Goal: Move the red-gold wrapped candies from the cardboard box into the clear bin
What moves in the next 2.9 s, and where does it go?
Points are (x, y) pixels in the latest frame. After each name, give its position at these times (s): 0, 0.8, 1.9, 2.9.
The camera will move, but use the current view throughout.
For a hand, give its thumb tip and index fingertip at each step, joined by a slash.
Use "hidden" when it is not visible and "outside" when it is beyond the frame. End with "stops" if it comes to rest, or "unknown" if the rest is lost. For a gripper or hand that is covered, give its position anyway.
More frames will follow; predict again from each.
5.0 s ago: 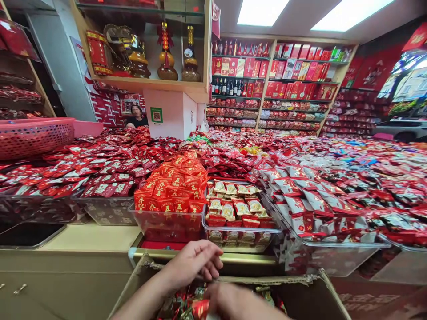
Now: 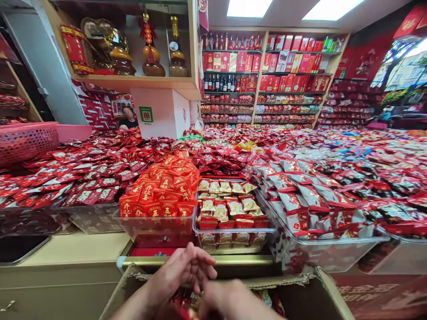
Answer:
red-gold wrapped candy: (187, 311) (209, 249) (211, 256) (221, 199)
red-gold wrapped candy: hidden (212, 292) (190, 288) (191, 302)
left hand: (195, 246)/(214, 263) (215, 266)/(212, 237) (201, 247)/(210, 239) (207, 272)/(211, 267)
right hand: (205, 310)/(204, 311) (217, 255)/(223, 260) (227, 268)/(215, 260) (223, 202)/(220, 200)

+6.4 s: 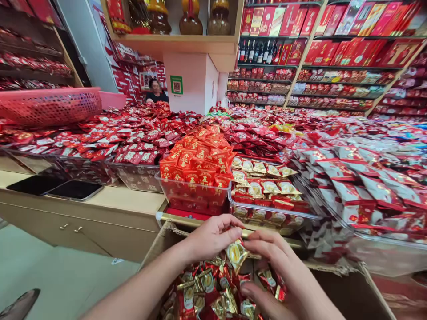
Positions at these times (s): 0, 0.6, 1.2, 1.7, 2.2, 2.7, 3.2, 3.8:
red-gold wrapped candy: (236, 253) (234, 243) (251, 185) hidden hidden hidden hidden hidden
red-gold wrapped candy: hidden hidden hidden hidden hidden (248, 239) (256, 235) (248, 234)
left hand: (246, 232)/(247, 231) (236, 220)/(239, 214) (241, 229)/(239, 229) (242, 230)/(240, 229) (245, 229)/(242, 227) (242, 248)/(255, 231) (249, 225)/(255, 229) (249, 235)/(244, 212)
right hand: (251, 278)/(237, 248) (256, 261)/(243, 248) (252, 182)/(254, 184) unknown

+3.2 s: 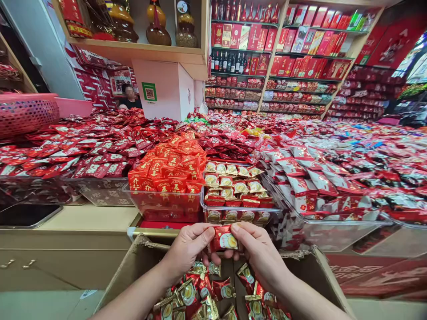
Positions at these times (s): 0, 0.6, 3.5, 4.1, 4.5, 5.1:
left hand: (218, 230)/(225, 233) (218, 240)/(215, 217) unknown
right hand: (232, 226)/(221, 233) (237, 250)/(221, 243) unknown

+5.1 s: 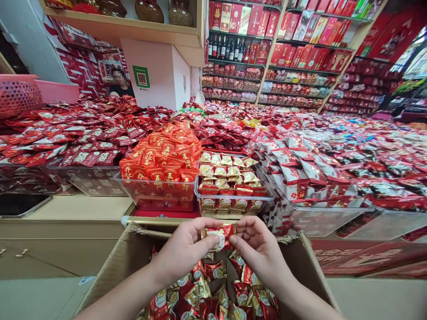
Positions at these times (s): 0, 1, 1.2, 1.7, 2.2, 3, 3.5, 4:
red-gold wrapped candy: (221, 236) (244, 164) (245, 164) hidden hidden hidden hidden hidden
left hand: (220, 235)/(223, 222) (210, 236)/(219, 234) (209, 238)/(219, 235) (209, 239)/(219, 238) (210, 240)/(218, 240) (209, 239)/(217, 241) (207, 243)/(216, 243) (203, 227)/(216, 232)
right hand: (233, 237)/(235, 231) (251, 169)/(247, 171) (251, 175)/(246, 176) (221, 180)/(223, 174) (219, 177)/(220, 181) (208, 279)/(209, 273) unknown

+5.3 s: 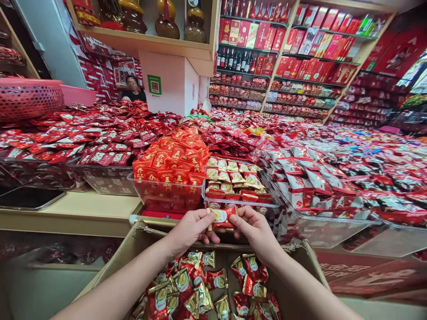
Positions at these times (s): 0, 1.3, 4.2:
red-gold wrapped candy: (223, 217) (224, 220) (217, 265)
left hand: (219, 215)/(224, 219) (227, 225)/(221, 223) (225, 275)/(219, 287)
right hand: (232, 216)/(234, 221) (216, 252)/(222, 227) (224, 256)/(221, 257)

